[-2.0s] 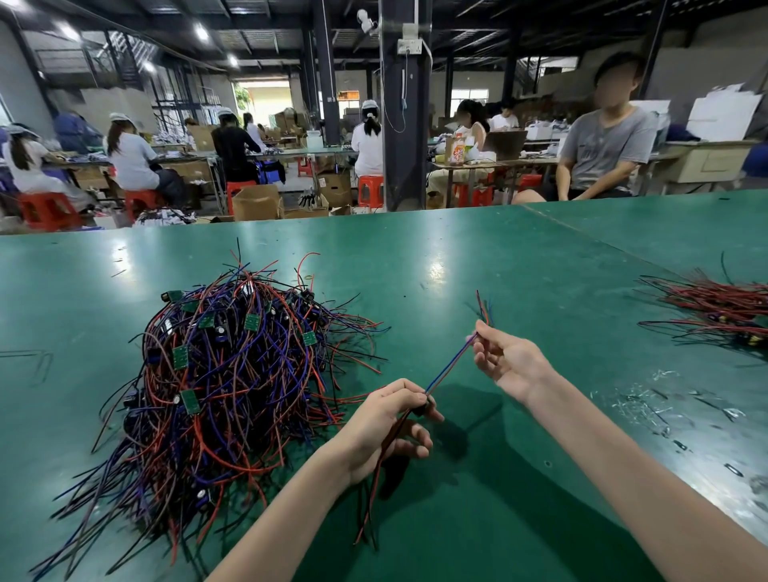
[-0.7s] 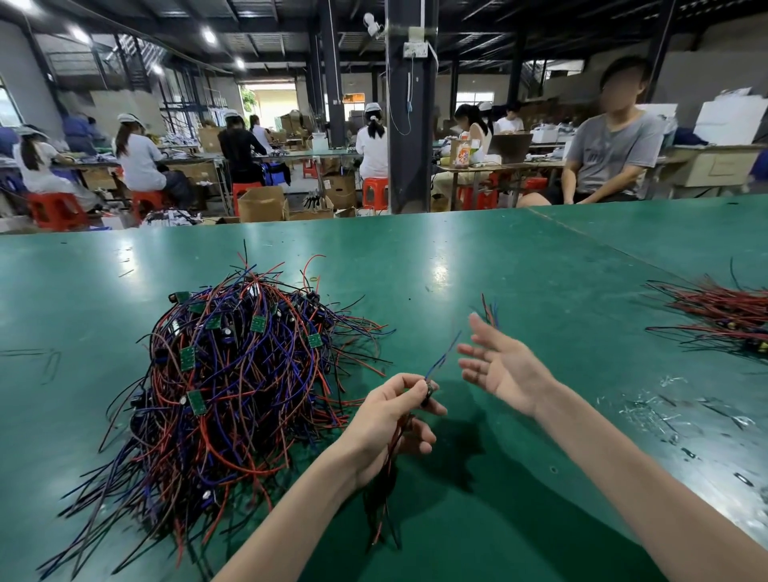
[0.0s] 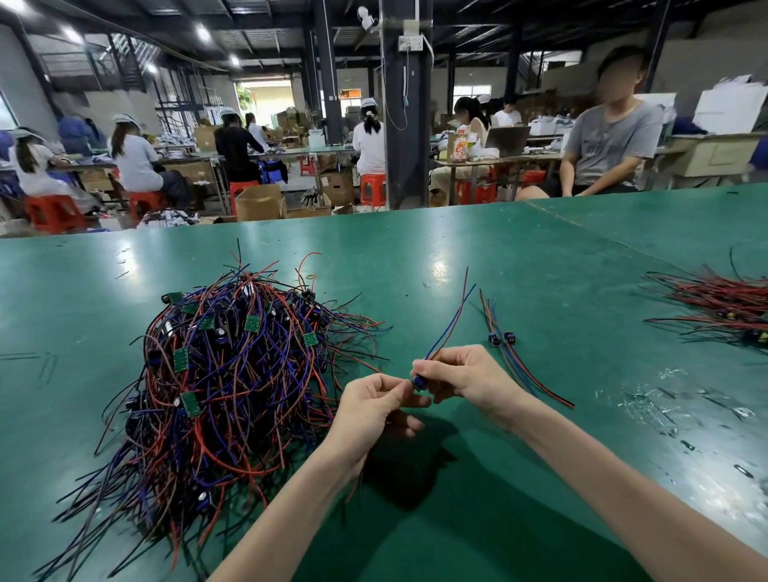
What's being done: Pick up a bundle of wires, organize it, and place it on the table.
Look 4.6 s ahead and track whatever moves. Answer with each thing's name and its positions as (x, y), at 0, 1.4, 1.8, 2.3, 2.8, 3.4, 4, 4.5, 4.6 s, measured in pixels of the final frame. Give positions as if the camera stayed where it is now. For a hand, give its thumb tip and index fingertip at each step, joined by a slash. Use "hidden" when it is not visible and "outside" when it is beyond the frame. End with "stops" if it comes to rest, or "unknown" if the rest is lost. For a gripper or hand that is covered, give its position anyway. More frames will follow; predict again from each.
small circuit board with red, blue and black wires: (420, 383) (466, 350) (432, 372) (433, 381) (433, 378) (429, 379) (431, 374) (422, 375) (420, 376)
left hand: (413, 382)/(414, 392) (424, 405)/(431, 415) (425, 412)/(433, 424) (407, 409)/(407, 413) (408, 389)/(403, 408) (398, 386)/(401, 395) (412, 393)/(417, 408) (412, 389)/(404, 402) (412, 388)/(400, 398)
right hand: (411, 365)/(413, 378) (455, 336)/(456, 346) (407, 372)/(407, 371) (407, 386)/(407, 388) (405, 384)/(414, 392) (406, 378)/(415, 388) (411, 375)/(413, 387) (408, 386)/(403, 381) (408, 386)/(403, 377)

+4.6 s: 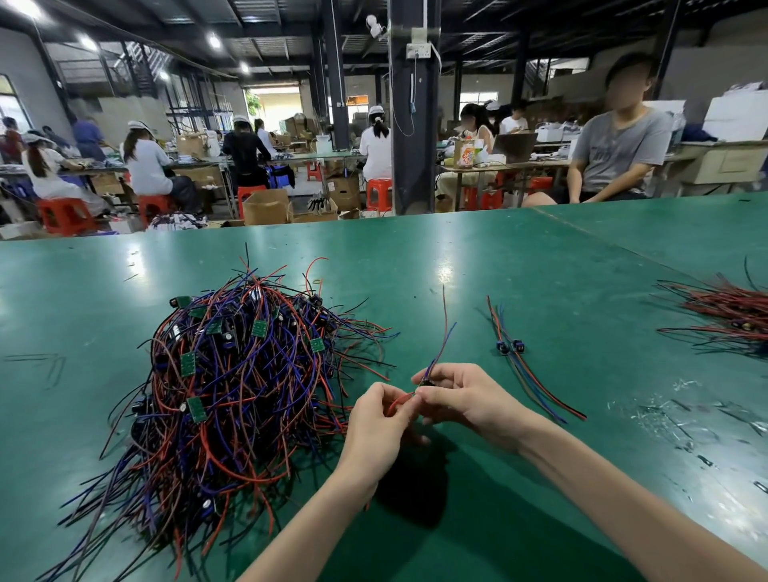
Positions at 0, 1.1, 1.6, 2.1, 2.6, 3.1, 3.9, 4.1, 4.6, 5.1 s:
small circuit board with red, blue and black wires: (427, 384) (432, 380) (437, 376) (468, 359) (512, 330) (581, 295) (562, 331) stops
left hand: (419, 396)/(408, 407) (417, 394)/(427, 418) (419, 398)/(443, 417) (437, 413)/(455, 434) (439, 408)/(451, 417) (432, 402)/(447, 406) (426, 404)/(440, 400) (423, 395)/(434, 389) (267, 347)/(249, 327) (246, 331)/(247, 335)
right hand: (416, 394)/(410, 385) (420, 393)/(415, 382) (424, 387)/(421, 377) (458, 368)/(453, 359) (504, 330)/(497, 328) (586, 294)/(578, 301) (563, 329)/(562, 331) (562, 331)/(556, 330) (450, 369)/(436, 370) (430, 385)/(414, 392)

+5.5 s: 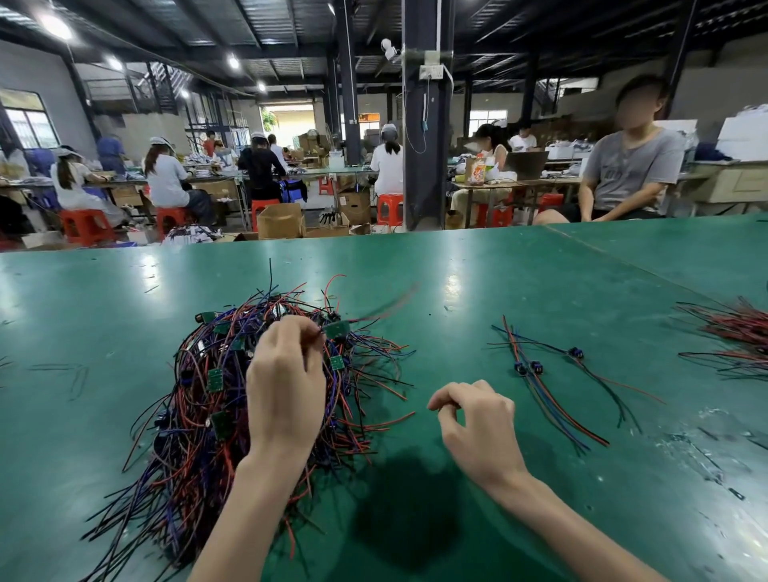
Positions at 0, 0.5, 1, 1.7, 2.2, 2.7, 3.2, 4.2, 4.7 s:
small circuit board with red, blue and black wires: (336, 329) (439, 391) (452, 384) (442, 408) (434, 427) (428, 438) (430, 448) (434, 452) (437, 457)
left hand: (317, 340)/(314, 334) (423, 402)/(428, 402) (433, 420)/(440, 423) (435, 414)/(439, 414) (437, 424)/(439, 428) (437, 420)/(440, 433) (440, 427)/(441, 440) (446, 434)/(446, 447) (450, 437)/(449, 450)
right hand: (445, 404)/(426, 409) (440, 380)/(420, 374) (452, 380)/(447, 371) (437, 399)/(440, 380) (433, 393)/(428, 397) (439, 383)/(434, 392) (472, 363)/(471, 373) (490, 354)/(490, 361) (491, 356)/(490, 368)

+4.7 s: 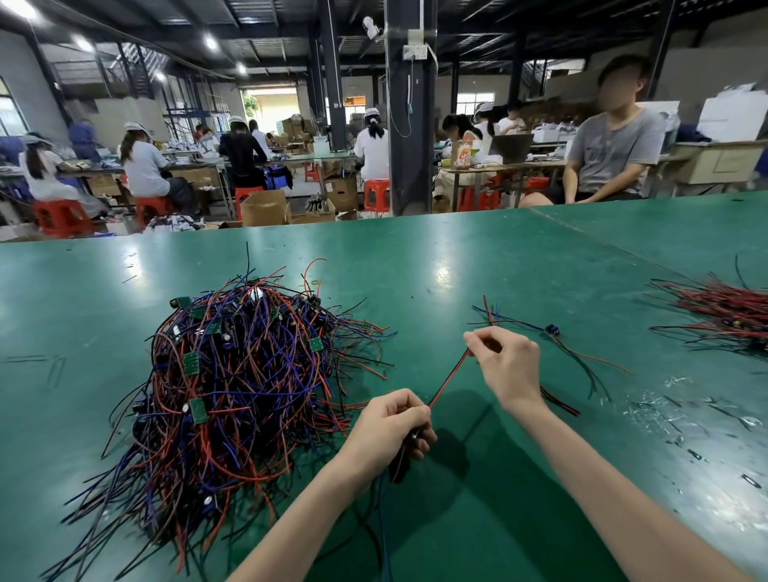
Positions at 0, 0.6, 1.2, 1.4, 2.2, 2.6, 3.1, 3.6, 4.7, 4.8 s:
small circuit board with red, blue and black wires: (415, 432) (418, 434) (408, 422) (403, 409) (410, 422) (412, 429) (411, 386) (420, 376) (434, 357) (432, 358)
left hand: (426, 412)/(425, 424) (430, 414)/(429, 427) (417, 399)/(418, 411) (406, 392)/(410, 405) (421, 400)/(421, 412) (427, 402)/(427, 415) (408, 398)/(405, 359) (416, 402)/(424, 404) (430, 401)/(428, 419) (429, 403)/(429, 418)
right hand: (468, 334)/(467, 345) (468, 333)/(467, 343) (449, 335)/(444, 355) (401, 384)/(408, 393) (439, 351)/(442, 358) (464, 340)/(466, 346) (407, 380)/(416, 384) (406, 379)/(414, 391) (422, 376)/(425, 363) (422, 376)/(423, 364)

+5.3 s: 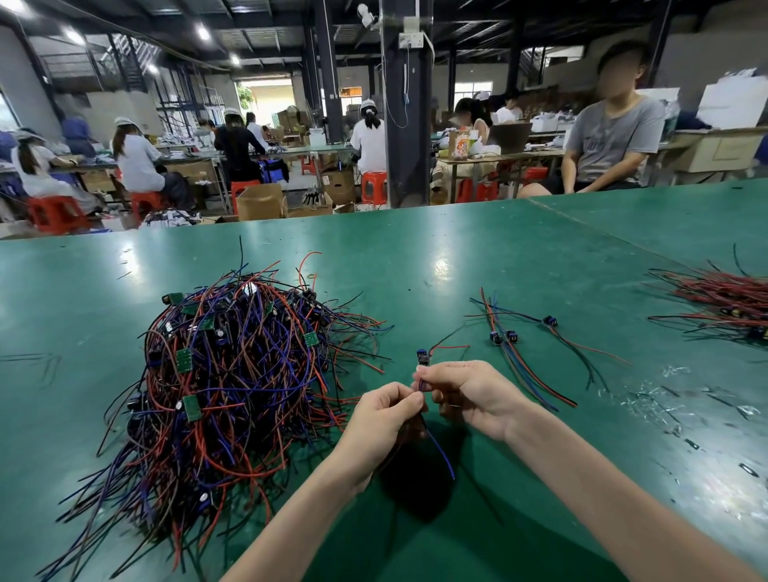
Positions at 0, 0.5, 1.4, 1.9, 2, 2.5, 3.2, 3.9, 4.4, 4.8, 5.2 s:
small circuit board with red, blue and black wires: (424, 356) (434, 341) (445, 341) (456, 330) (458, 329) (456, 330) (433, 331) (428, 338) (459, 327) (456, 329) (481, 297)
left hand: (422, 394)/(423, 409) (425, 403)/(428, 423) (449, 421)/(455, 440) (442, 412)/(450, 433) (442, 412)/(448, 435) (445, 428)/(457, 437) (445, 407)/(457, 422) (428, 395)/(432, 409) (446, 411)/(440, 442) (447, 412)/(453, 450) (440, 397)/(458, 446)
right hand: (412, 376)/(414, 382) (425, 354)/(429, 365) (436, 354)/(442, 362) (444, 342)/(449, 351) (446, 341)/(451, 349) (445, 344)/(447, 348) (424, 347)/(428, 353) (419, 350)/(423, 359) (449, 339)/(454, 345) (449, 339)/(450, 344) (477, 313)/(475, 319)

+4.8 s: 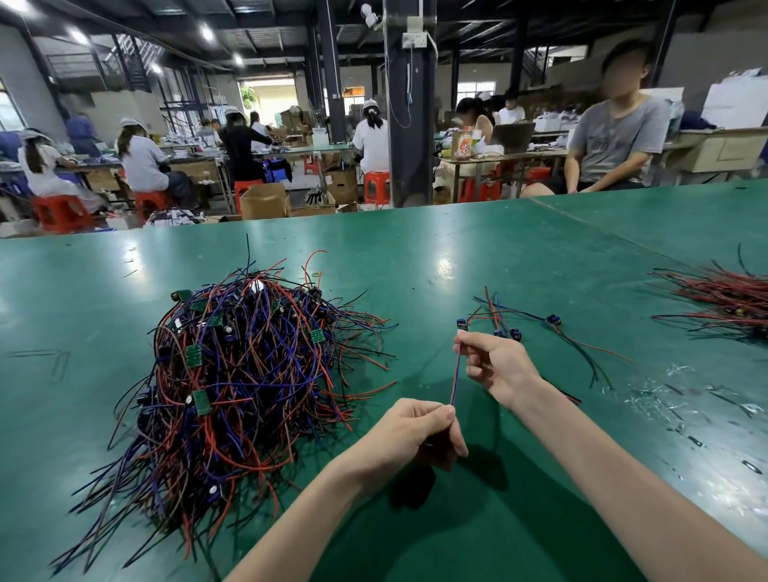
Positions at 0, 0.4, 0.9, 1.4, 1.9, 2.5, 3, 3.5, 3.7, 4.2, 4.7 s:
small circuit board with red, blue and black wires: (553, 320) (553, 320) (553, 320) (553, 320) (559, 308) (560, 300) stops
small circuit board with red, blue and black wires: (462, 325) (486, 294) (477, 347) (494, 343) stops
small circuit board with red, blue and black wires: (193, 355) (193, 355) (193, 355) (193, 355) (193, 355) (193, 355) (181, 337) (170, 296) (183, 247) (389, 383) (414, 372)
left hand: (452, 407)/(459, 445) (446, 393)/(463, 440) (443, 390)/(457, 436) (444, 394)/(448, 442) (447, 398)/(448, 441) (288, 316)/(283, 305) (197, 300)/(188, 296) (190, 230)/(191, 236) (206, 146)/(204, 156) (384, 307)/(392, 311) (407, 360)/(418, 371)
right hand: (454, 337)/(454, 342) (482, 311)/(480, 317) (483, 355)/(492, 361) (500, 351)/(502, 352) (565, 331)/(567, 326) (431, 357)/(420, 363) (417, 383)/(409, 389) (413, 387)/(406, 392) (418, 385)/(409, 388) (389, 380)/(379, 376) (418, 355)/(407, 358)

